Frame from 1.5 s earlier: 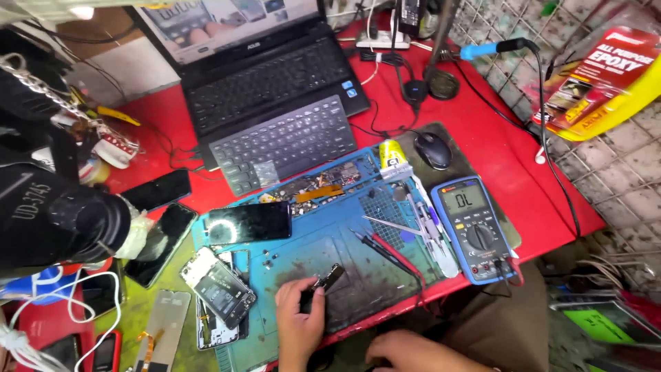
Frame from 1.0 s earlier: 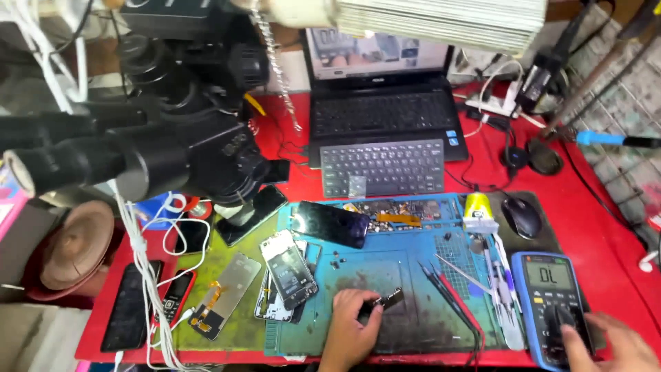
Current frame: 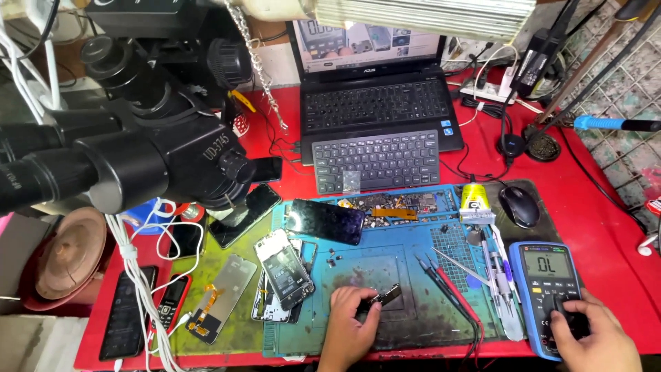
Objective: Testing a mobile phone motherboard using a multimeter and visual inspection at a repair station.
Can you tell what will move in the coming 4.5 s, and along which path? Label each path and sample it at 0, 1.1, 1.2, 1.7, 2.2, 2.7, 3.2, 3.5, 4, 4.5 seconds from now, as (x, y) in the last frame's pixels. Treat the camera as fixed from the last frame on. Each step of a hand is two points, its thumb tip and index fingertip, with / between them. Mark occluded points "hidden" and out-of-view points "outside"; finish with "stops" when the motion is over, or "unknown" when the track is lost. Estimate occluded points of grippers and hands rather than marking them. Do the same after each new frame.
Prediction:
right hand: (556, 319)/(569, 309) (549, 318)/(562, 307) (549, 317)/(562, 307) (552, 317)/(565, 313) (554, 323)/(562, 315) (561, 329)/(564, 315) (550, 311)/(564, 306) (549, 308)/(565, 298) (548, 311)/(563, 297) (548, 314)/(564, 304)

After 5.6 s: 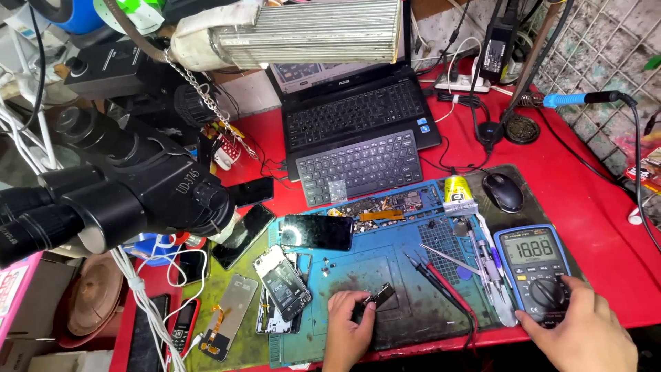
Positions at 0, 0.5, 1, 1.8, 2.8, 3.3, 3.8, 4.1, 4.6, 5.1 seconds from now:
right hand: (518, 319)/(573, 279) (537, 304)/(562, 292) (546, 296)/(563, 300) (547, 292)/(565, 301) (523, 303)/(585, 271) (520, 303)/(573, 273) (519, 304)/(572, 273) (519, 302)/(574, 272) stops

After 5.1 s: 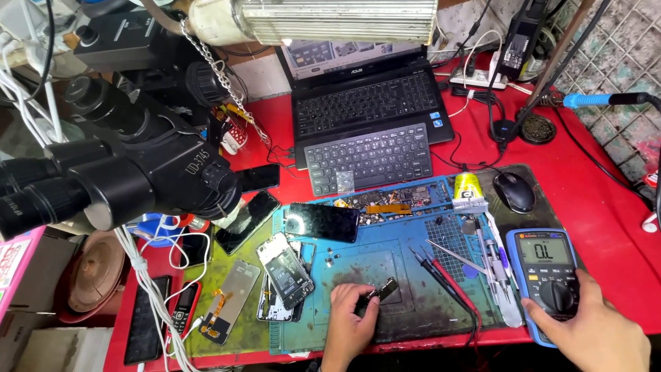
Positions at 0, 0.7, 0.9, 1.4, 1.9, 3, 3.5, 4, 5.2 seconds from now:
left hand: (376, 300)/(376, 293) (370, 303)/(369, 296) (369, 303)/(369, 296) (372, 303)/(371, 296) (376, 300)/(375, 294) (374, 293)/(375, 287) (375, 297)/(374, 280) (377, 308)/(371, 283) (385, 304)/(379, 285)
right hand: (527, 303)/(586, 274) (529, 318)/(556, 280) (529, 321)/(565, 278) (529, 322)/(571, 280) (528, 331)/(611, 291) unknown

